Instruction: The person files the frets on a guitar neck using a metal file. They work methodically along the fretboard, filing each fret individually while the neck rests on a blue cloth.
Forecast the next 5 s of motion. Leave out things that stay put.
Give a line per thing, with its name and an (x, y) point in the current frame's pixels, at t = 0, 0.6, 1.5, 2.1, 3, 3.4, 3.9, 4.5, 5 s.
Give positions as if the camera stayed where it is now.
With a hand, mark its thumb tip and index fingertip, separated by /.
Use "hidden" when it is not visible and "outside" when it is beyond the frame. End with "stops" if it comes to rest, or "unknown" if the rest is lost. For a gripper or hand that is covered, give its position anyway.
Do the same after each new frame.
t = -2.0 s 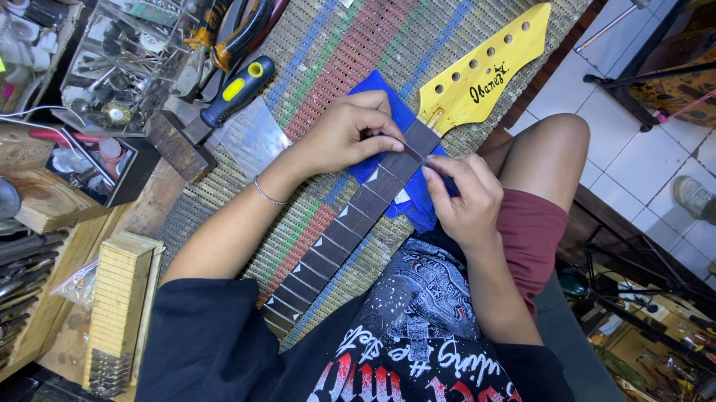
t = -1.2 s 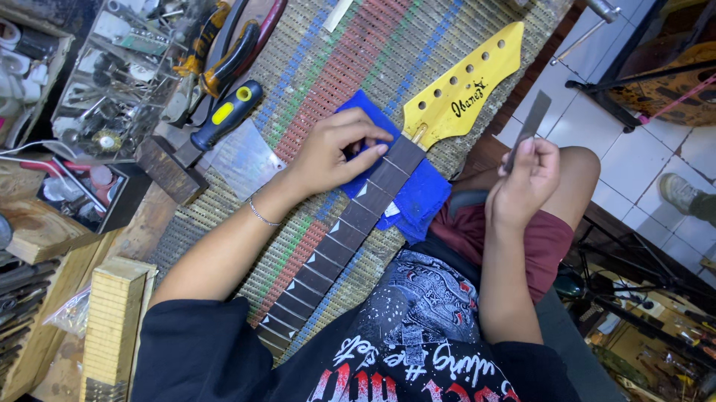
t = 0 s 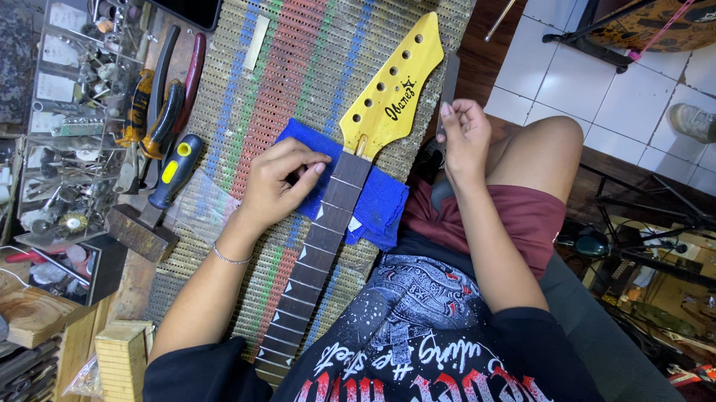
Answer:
flat metal file: (449, 92) (483, 17) (478, 88) (365, 154) (330, 190) (333, 197) (330, 203) stops
left hand: (324, 164)/(330, 161) (320, 167)/(327, 162) (322, 162)/(329, 160) (325, 181)/(314, 181) (313, 188)/(314, 172) (317, 195)/(317, 191) (316, 201)/(324, 196) (313, 202)/(324, 198) (309, 197)/(326, 198)
right hand: (448, 106)/(449, 107) (478, 48)/(487, 32) (479, 109)/(478, 96) (372, 185)/(374, 166) (343, 201)/(334, 186) (353, 206)/(334, 193) (347, 211)/(330, 193) (345, 214)/(325, 197) (355, 222)/(328, 204)

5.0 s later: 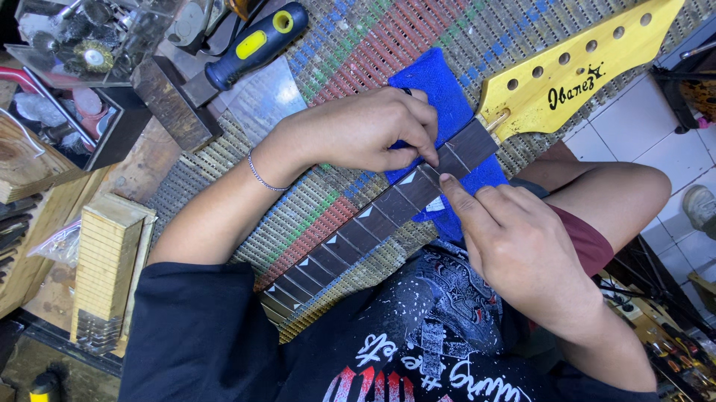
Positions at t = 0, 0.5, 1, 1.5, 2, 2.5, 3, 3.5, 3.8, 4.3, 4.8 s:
flat metal file: (436, 179) (447, 190) (474, 207) (451, 185) (443, 179) (440, 178) (470, 213) (448, 183) (443, 181) (441, 184) (478, 209)
left hand: (416, 156)/(437, 167) (417, 156)/(435, 170) (423, 159)/(433, 168) (427, 171)/(438, 170) (424, 160)/(434, 165) (425, 162)/(435, 166) (425, 168)/(433, 169) (434, 170)/(431, 169) stops
right hand: (464, 213)/(442, 178) (475, 227)/(456, 193) (495, 229)/(481, 203) (478, 206)/(465, 181) (467, 196)/(454, 173) (466, 203)/(449, 174) (491, 240)/(477, 211) (470, 204)/(461, 181) (465, 201)/(454, 175) (470, 216)/(449, 183) (498, 225)/(486, 206)

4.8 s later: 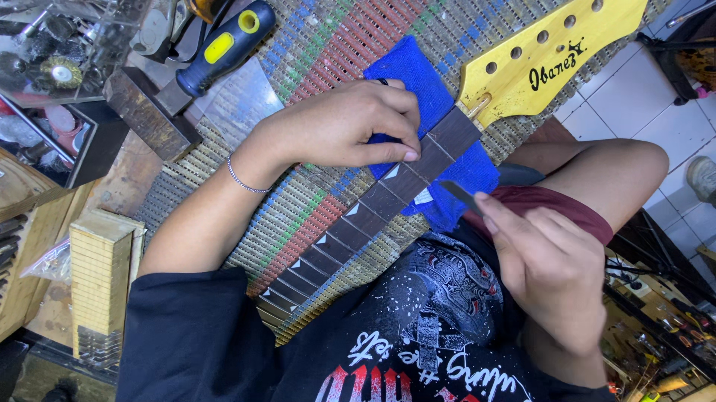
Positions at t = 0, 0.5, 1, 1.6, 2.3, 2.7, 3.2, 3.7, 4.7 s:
flat metal file: (465, 199) (438, 170) (442, 167) (436, 169) (425, 179) (429, 170) (431, 171) (425, 176) (435, 183)
left hand: (417, 163)/(415, 162) (435, 156)/(426, 149) (431, 140)/(418, 136) (429, 144)/(406, 136) (425, 153)/(394, 148) (425, 148)/(401, 142) (425, 150)/(402, 147) (423, 156)/(394, 147) (421, 163)/(420, 163)
right hand: (487, 214)/(473, 195) (450, 181)/(448, 163) (461, 186)/(461, 171) (450, 188)/(461, 176) (445, 194)/(452, 190) (445, 190)/(454, 179) (449, 191)/(452, 179) (440, 194)/(448, 183) (458, 214)/(450, 187)

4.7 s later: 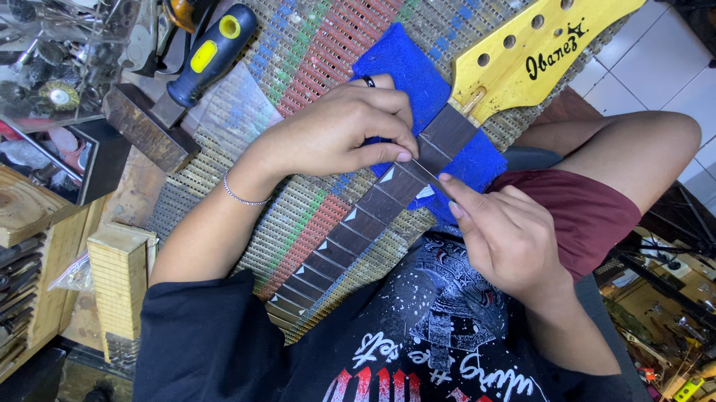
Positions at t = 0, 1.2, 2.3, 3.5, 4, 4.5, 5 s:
flat metal file: (431, 178) (421, 175) (414, 175) (470, 202) (427, 172) (423, 176) (421, 177)
left hand: (413, 158)/(413, 158) (394, 167)/(406, 165) (391, 180)/(408, 168) (397, 183)/(409, 165) (421, 170)/(414, 163) (411, 169)/(403, 165) (409, 172)/(400, 167)
right hand: (457, 208)/(447, 180) (454, 206)/(439, 179) (447, 216)/(427, 182) (501, 236)/(488, 207) (444, 195)/(442, 177) (441, 189)/(438, 184) (439, 190)/(434, 187)

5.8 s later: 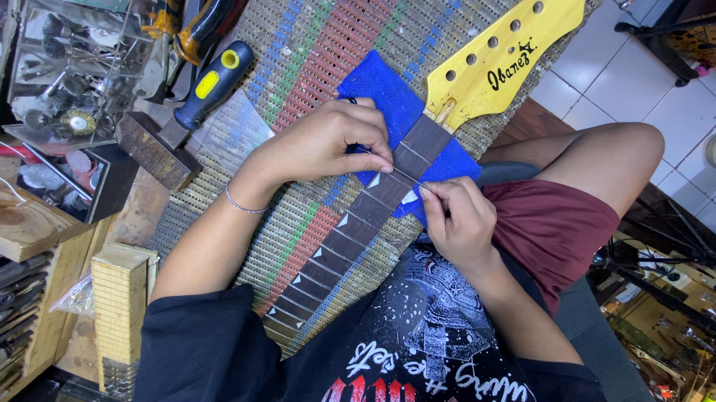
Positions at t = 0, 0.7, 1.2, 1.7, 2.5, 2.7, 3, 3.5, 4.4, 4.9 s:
left hand: (396, 173)/(385, 168) (392, 175)/(385, 171) (391, 173)/(385, 171) (391, 175)/(386, 171) (393, 171)/(388, 169) (397, 167)/(392, 167) (408, 174)/(406, 170) (405, 183)/(410, 182) (406, 170)/(397, 169) (400, 168)/(399, 165)
right hand: (425, 186)/(426, 186) (423, 192)/(422, 192) (424, 190)/(425, 190) (423, 191)/(420, 191) (421, 188)/(425, 188) (424, 184)/(426, 184) (440, 187)/(437, 187) (446, 205)/(445, 190) (432, 191)/(428, 185) (429, 186)/(423, 178)

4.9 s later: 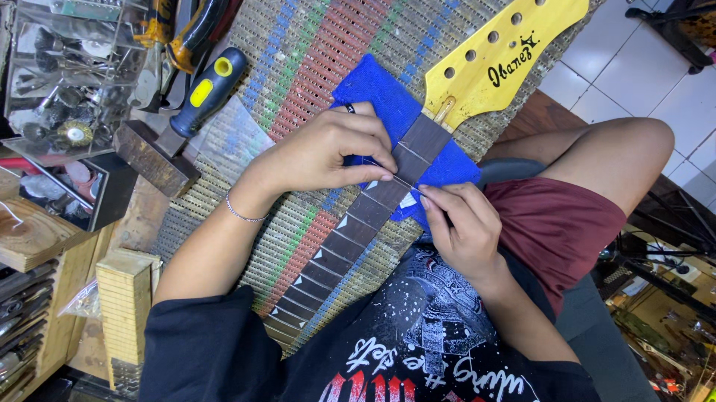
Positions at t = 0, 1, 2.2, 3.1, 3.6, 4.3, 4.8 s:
left hand: (395, 178)/(393, 175) (390, 171)/(390, 170) (375, 175)/(377, 172) stops

